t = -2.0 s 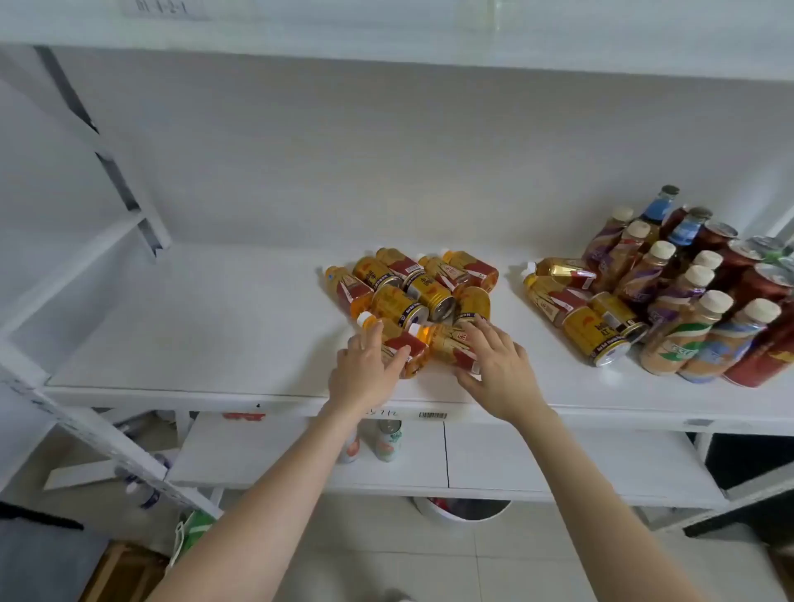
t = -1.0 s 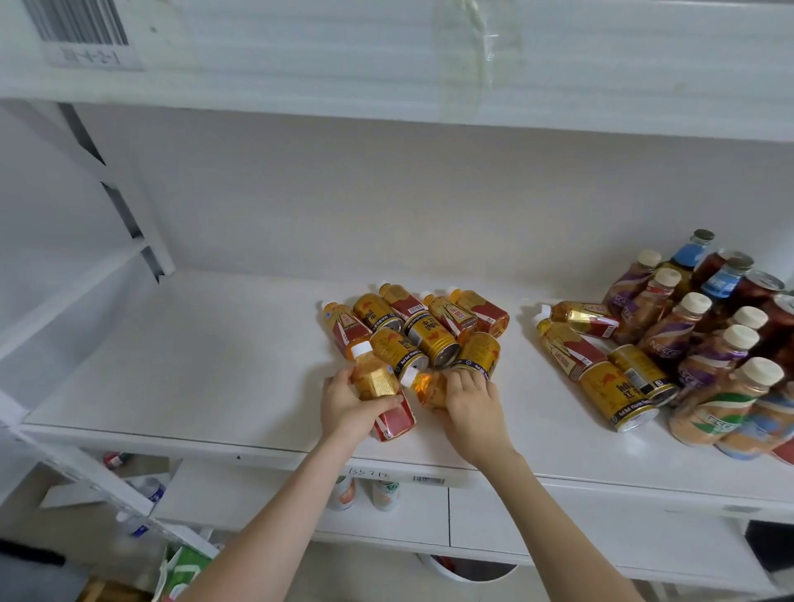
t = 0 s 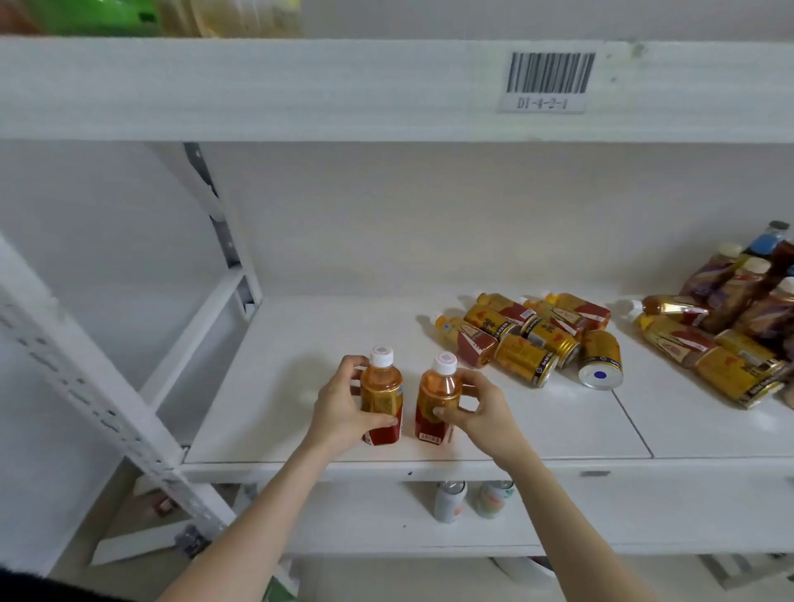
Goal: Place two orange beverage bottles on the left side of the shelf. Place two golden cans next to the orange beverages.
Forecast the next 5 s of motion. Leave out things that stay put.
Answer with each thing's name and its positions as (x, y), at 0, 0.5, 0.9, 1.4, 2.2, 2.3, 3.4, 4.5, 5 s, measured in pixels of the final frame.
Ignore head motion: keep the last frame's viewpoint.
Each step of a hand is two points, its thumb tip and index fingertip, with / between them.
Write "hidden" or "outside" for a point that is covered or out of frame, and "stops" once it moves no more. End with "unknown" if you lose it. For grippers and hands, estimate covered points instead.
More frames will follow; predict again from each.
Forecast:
orange beverage bottle: (381, 397) (282, 355) (284, 321) (288, 311) stops
orange beverage bottle: (438, 400) (334, 353) (321, 322) (320, 309) stops
golden can: (526, 360) (526, 360) (526, 360) (526, 360) (526, 360) (526, 360) (532, 362) (566, 377) (499, 392)
golden can: (600, 359) (600, 359) (600, 359) (600, 359) (600, 359) (600, 359) (600, 359) (617, 379) (556, 392)
left hand: (397, 421)/(373, 368) (294, 374)/(279, 332) (292, 337)/(279, 302) (295, 323)/(278, 285) (347, 398)/(340, 359) (374, 401)/(361, 363) (541, 344)/(504, 341) (592, 401)/(556, 357) (516, 422)/(493, 371)
right hand: (436, 410)/(450, 374) (329, 362)/(343, 329) (319, 331)/(329, 304) (314, 315)/(334, 287) (416, 408)/(447, 363) (445, 412)/(476, 369) (625, 350)/(633, 345) (607, 400)/(618, 361) (541, 411)/(561, 371)

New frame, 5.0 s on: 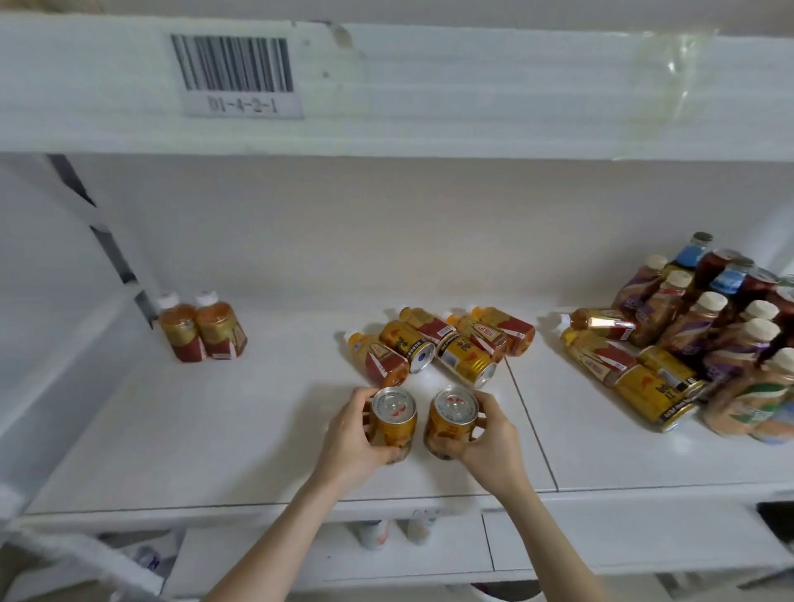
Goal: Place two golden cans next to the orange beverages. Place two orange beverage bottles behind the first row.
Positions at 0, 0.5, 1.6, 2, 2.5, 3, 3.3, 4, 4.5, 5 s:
orange beverage bottle: (376, 357) (376, 357) (376, 357) (376, 357) (376, 357) (376, 357) (376, 357) (379, 360) (376, 362) (396, 366)
orange beverage bottle: (502, 329) (502, 329) (502, 329) (502, 329) (502, 329) (502, 329) (502, 329) (502, 329) (501, 327) (527, 332)
golden can: (392, 422) (281, 388) (255, 334) stops
golden can: (452, 421) (342, 395) (291, 333) stops
left hand: (407, 456)/(386, 399) (293, 415)/(270, 368) (265, 354)/(241, 357) (263, 351)/(242, 353) (244, 393)/(240, 370) (337, 414)/(330, 388) (415, 415)/(395, 389) (392, 349)/(350, 356) (391, 352)/(369, 365) (416, 384)/(385, 365)
right hand: (433, 444)/(460, 397) (326, 416)/(350, 369) (281, 348)/(300, 315) (280, 347)/(301, 313) (293, 386)/(321, 334) (408, 410)/(438, 360) (468, 419)/(491, 368) (529, 345)/(545, 314) (503, 333)/(507, 320) (524, 360)/(543, 335)

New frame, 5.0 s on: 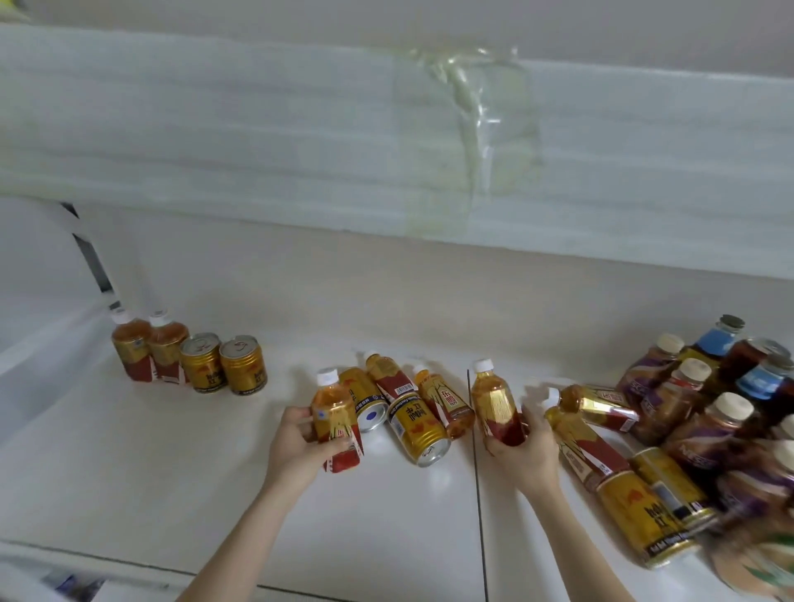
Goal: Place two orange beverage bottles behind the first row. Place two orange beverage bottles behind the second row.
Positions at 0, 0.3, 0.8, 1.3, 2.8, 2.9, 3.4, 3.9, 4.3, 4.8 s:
orange beverage bottle: (335, 422) (350, 448) (363, 472) (294, 474) (90, 382) (100, 376) (114, 368) stops
orange beverage bottle: (496, 405) (509, 448) (512, 473) (409, 486) (135, 383) (137, 376) (148, 371) stops
left hand: (349, 448)/(322, 419) (358, 486)/(338, 439) (375, 504)/(357, 449) (296, 510)/(285, 451) (87, 407)/(88, 365) (96, 401)/(101, 361) (107, 389)/(119, 358) (89, 434)/(99, 381) (159, 468)/(164, 418) (263, 497)/(261, 443)
right hand: (487, 439)/(517, 411) (489, 485)/(520, 455) (488, 490)/(514, 461) (383, 511)/(415, 467) (104, 397)/(152, 370) (110, 388)/(155, 366) (126, 382)/(164, 367) (147, 434)/(195, 393) (231, 481)/(277, 431) (358, 520)/(399, 472)

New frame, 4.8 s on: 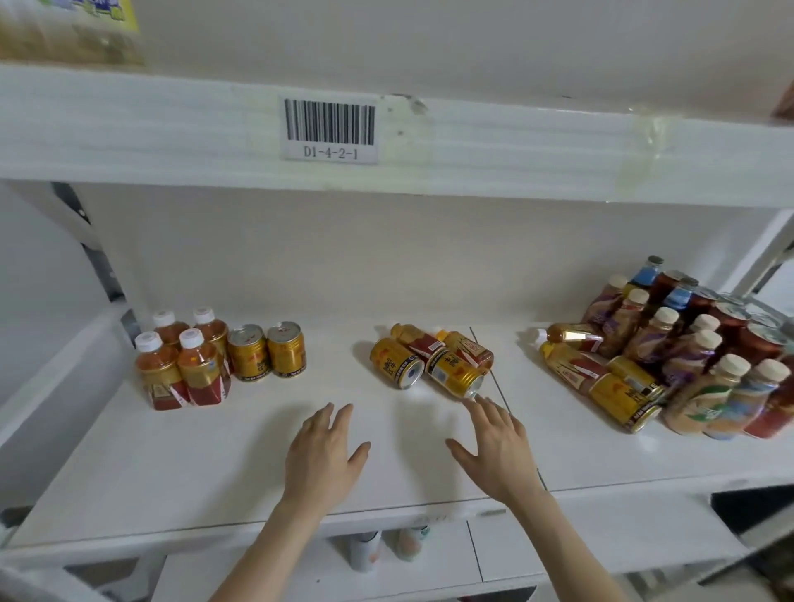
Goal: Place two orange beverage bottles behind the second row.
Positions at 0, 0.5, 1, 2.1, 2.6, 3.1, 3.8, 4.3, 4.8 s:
orange beverage bottle: (418, 341) (418, 341) (421, 342) (426, 327) (425, 321) (424, 372) (292, 423) (138, 437) (133, 409)
orange beverage bottle: (465, 350) (465, 350) (464, 350) (489, 343) (508, 350) (516, 379) (367, 429) (218, 434) (190, 405)
left hand: (366, 440)/(346, 402) (426, 356)/(399, 339) (430, 326)/(399, 332) (444, 330)/(404, 302) (443, 330)/(420, 299) (443, 386)/(420, 346) (310, 439)/(287, 388) (159, 453)/(134, 408) (149, 423)/(130, 382)
right hand: (447, 439)/(464, 401) (500, 370)/(510, 342) (470, 347)/(475, 334) (486, 361)/(490, 331) (497, 372)/(515, 344) (504, 404)/(523, 366) (346, 464)/(379, 411) (192, 471)/(230, 414) (164, 436)/(201, 393)

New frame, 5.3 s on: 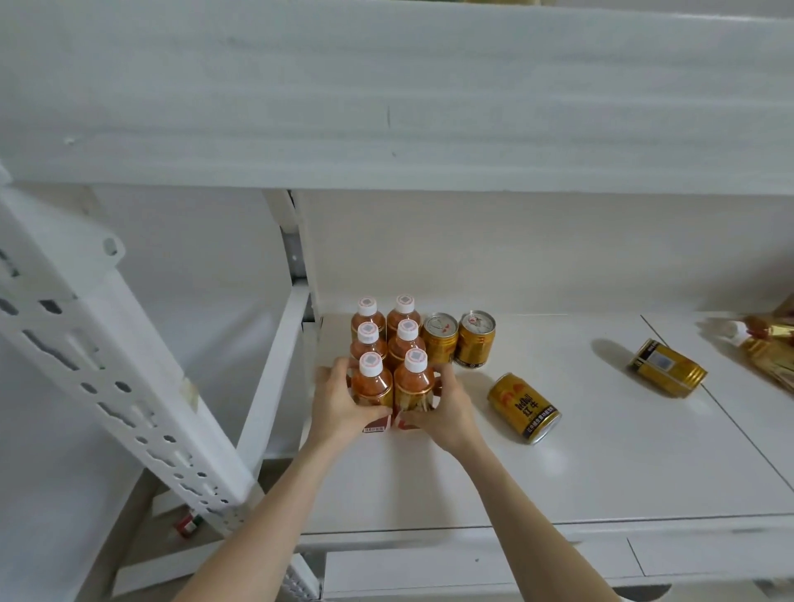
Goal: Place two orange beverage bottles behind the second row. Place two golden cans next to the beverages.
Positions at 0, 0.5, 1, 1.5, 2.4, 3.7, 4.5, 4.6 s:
golden can: (524, 408) (524, 408) (524, 408) (524, 408) (548, 367) (584, 393) (560, 415) (547, 416)
golden can: (669, 367) (669, 367) (669, 367) (669, 367) (676, 368) (716, 390) (656, 411) (638, 414)
left hand: (392, 409)/(362, 364) (404, 424)/(377, 383) (513, 451)/(470, 416) (611, 460)/(543, 435) (596, 357)/(530, 361) (638, 419)/(609, 376) (608, 448)/(570, 402) (591, 450)/(553, 401)
right hand: (399, 420)/(421, 370) (463, 439)/(485, 394) (589, 475)/(605, 431) (700, 487)/(714, 433) (703, 395)/(691, 361) (714, 400)/(724, 370) (651, 424)/(662, 388) (632, 429)/(644, 392)

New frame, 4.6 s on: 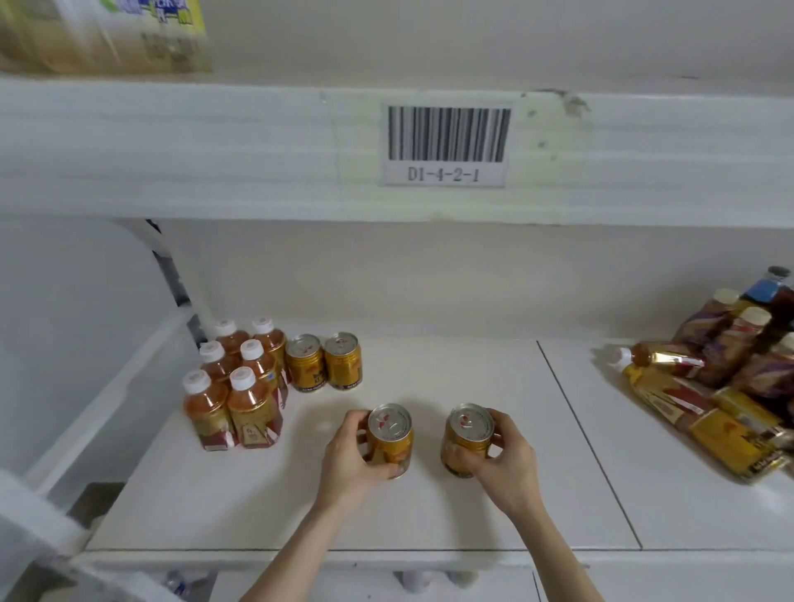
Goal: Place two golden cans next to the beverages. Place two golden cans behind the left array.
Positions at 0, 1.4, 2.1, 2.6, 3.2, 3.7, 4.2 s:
golden can: (390, 438) (310, 400) stops
golden can: (468, 438) (347, 392) stops
left hand: (406, 473)/(379, 422) (315, 422)/(280, 385) (318, 410)/(279, 376) (350, 474)/(329, 425) (531, 569)/(496, 514) (723, 560)/(667, 496) (741, 453)/(682, 436)
right hand: (452, 453)/(473, 415) (336, 397)/(358, 373) (340, 388)/(362, 366) (409, 469)/(430, 434) (629, 569)/(634, 506) outside outside

